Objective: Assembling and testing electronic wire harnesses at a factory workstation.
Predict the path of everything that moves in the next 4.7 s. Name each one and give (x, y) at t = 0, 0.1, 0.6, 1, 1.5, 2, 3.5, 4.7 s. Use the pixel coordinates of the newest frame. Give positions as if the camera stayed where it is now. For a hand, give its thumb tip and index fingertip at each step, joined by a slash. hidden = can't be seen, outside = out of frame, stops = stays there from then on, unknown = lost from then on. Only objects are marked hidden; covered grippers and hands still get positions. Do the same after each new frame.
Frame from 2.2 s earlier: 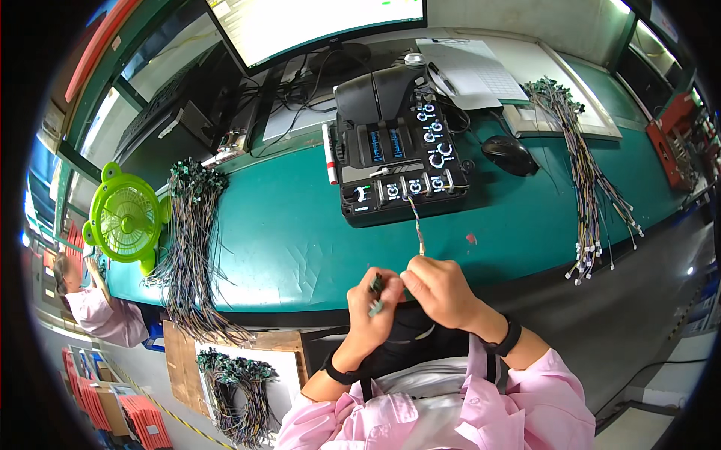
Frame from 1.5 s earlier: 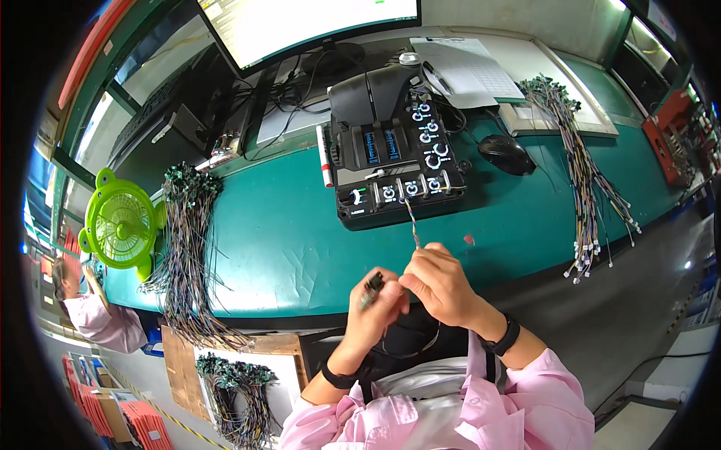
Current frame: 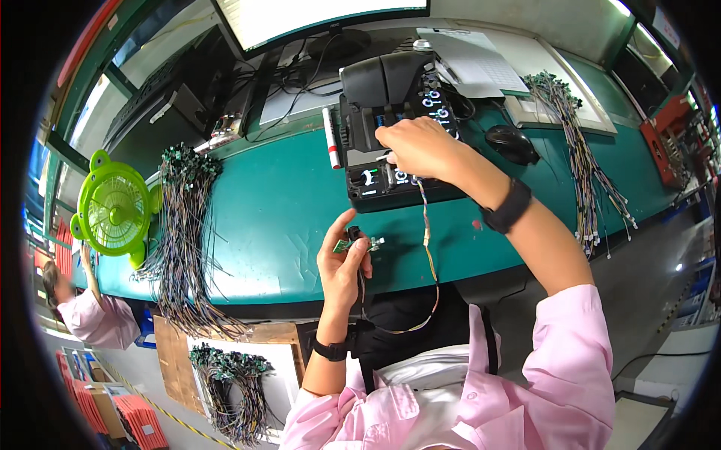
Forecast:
wire harness with small green circuit boards: (357, 242) (359, 241) (366, 250) (379, 260) (381, 268) (388, 269) (393, 290) (321, 251)
small silver metal pin tool: (384, 157) (383, 154) (383, 245) (394, 258) (394, 265) (401, 266) (406, 282) (405, 147)
left hand: (365, 240)/(360, 218) (364, 239)/(361, 217) (374, 254)/(369, 227) (388, 269)/(383, 242) (385, 275)/(386, 249) (394, 273)/(394, 251) (400, 290)/(399, 269) (330, 248)/(340, 227)
right hand: (399, 147)/(406, 143) (391, 147)/(392, 141) (391, 252)/(395, 245) (394, 262)/(400, 257) (398, 263)/(401, 259) (410, 264)/(407, 259) (407, 282)/(411, 276) (409, 141)/(411, 135)

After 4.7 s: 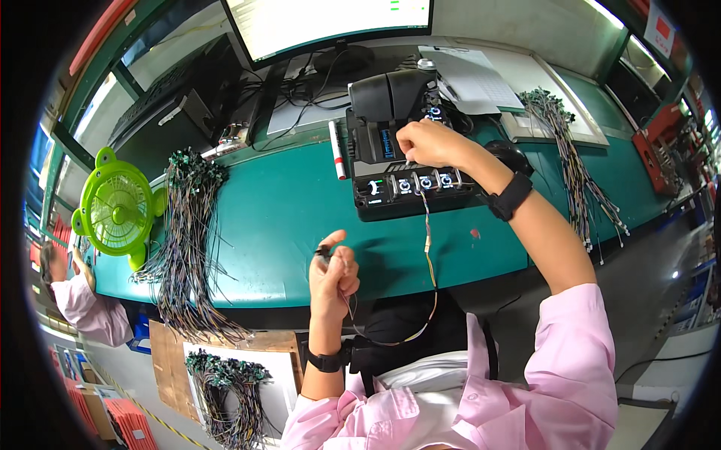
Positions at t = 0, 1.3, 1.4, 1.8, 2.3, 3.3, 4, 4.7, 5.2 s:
wire harness with small green circuit boards: (327, 258) (325, 284) (350, 271) (375, 259) (376, 256) (390, 268) (392, 266) (391, 280) (408, 284)
black throttle lever handle: (389, 94) (389, 94) (389, 94) (369, 69) (398, 87) (380, 99) (390, 94) stops
left hand: (336, 254)/(345, 235) (341, 262)/(369, 231) (370, 251)/(383, 221) (394, 237)/(391, 210) (392, 234)/(390, 207) (392, 241)/(397, 216) (395, 239)/(402, 216) (417, 270)/(411, 276) (417, 280)/(417, 274)
right hand: (411, 155)/(412, 149) (384, 220)/(385, 213) (383, 159)/(385, 146) (347, 123)/(345, 103) (350, 151)/(361, 116) (366, 126)/(392, 83) (390, 108)/(409, 101) (420, 236)/(418, 242) (418, 235)/(420, 242)

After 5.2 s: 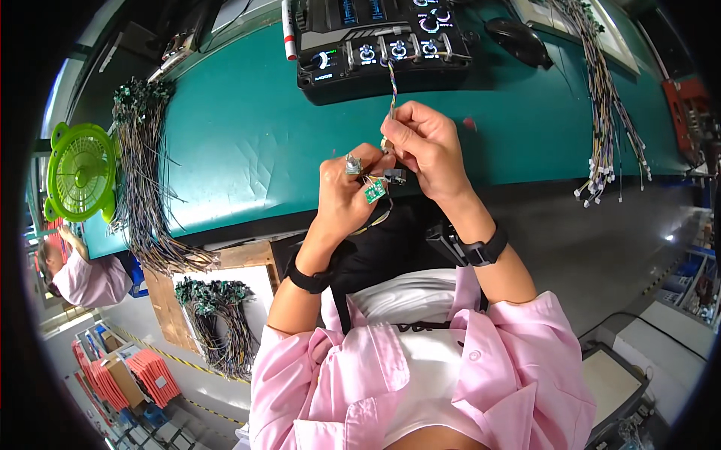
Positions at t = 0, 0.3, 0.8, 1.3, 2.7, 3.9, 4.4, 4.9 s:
wire harness with small green circuit boards: (376, 186) (325, 229) (108, 262) (124, 120) hidden hidden hidden hidden
left hand: (389, 180)/(388, 173) (336, 205)/(339, 204) (97, 229)/(99, 232) (126, 114)/(118, 107) (242, 79)/(264, 88) (470, 248)/(482, 188) (485, 220)/(473, 183) (331, 151)/(337, 150)
right hand: (388, 119)/(391, 129) (387, 112)/(390, 115) (398, 143)/(399, 142) (399, 150)/(398, 151) (293, 266)/(282, 237) (577, 12)/outside outside (543, 39)/(532, 51)

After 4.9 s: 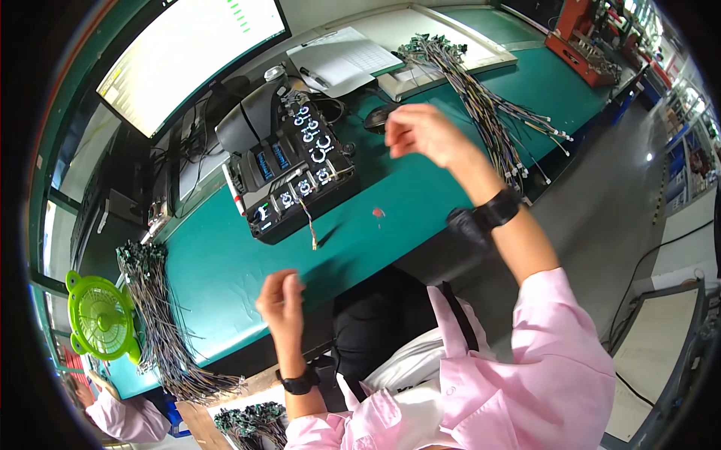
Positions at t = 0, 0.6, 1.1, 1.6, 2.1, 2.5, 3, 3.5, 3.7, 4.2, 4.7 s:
wire harness with small green circuit boards: hidden (433, 54) (440, 29) (438, 8) outside (390, 76) (225, 332) (238, 301) (228, 303) (268, 342) (314, 330)
left hand: (292, 275)/(297, 273) (262, 293)/(270, 300) (261, 292)/(269, 302) (263, 283)/(269, 298) (257, 284)/(265, 294) (251, 308)/(233, 236) (172, 330)/(178, 274) (199, 306)/(223, 277) (227, 320)/(257, 287) (160, 379)/(172, 370) (144, 400)/(161, 392)
right hand: (396, 115)/(394, 131) (430, 58)/(438, 60) (442, 16)/(442, 16) (439, 13)/(441, 12) outside (206, 75)/(210, 89) (287, 346)/(294, 339) (278, 295)/(283, 306) (271, 297)/(273, 306) (325, 328)/(330, 329) (363, 307)/(367, 305)

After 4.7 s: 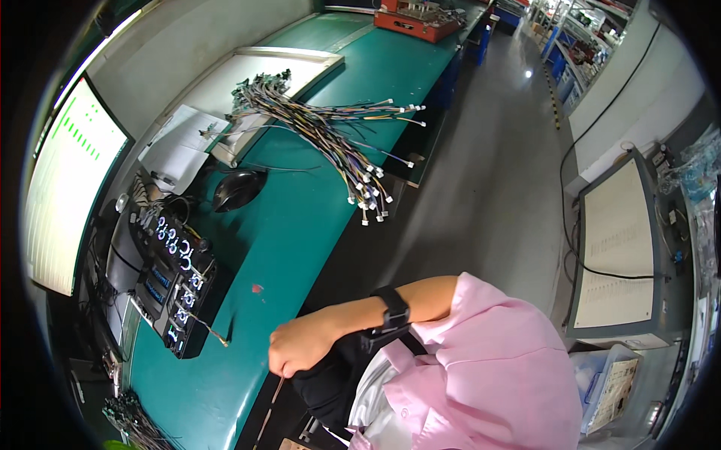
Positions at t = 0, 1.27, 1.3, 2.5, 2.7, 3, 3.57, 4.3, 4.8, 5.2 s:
wire harness with small green circuit boards: (270, 411) (215, 400) (215, 399) (219, 376) (219, 376) (221, 372) (225, 374) (216, 367) (211, 368) (210, 368)
right hand: (290, 377)/(295, 373) (209, 350)/(215, 353) (209, 350)/(215, 353) (218, 344)/(220, 350) (219, 346)/(221, 352) (219, 345)/(220, 348) stops

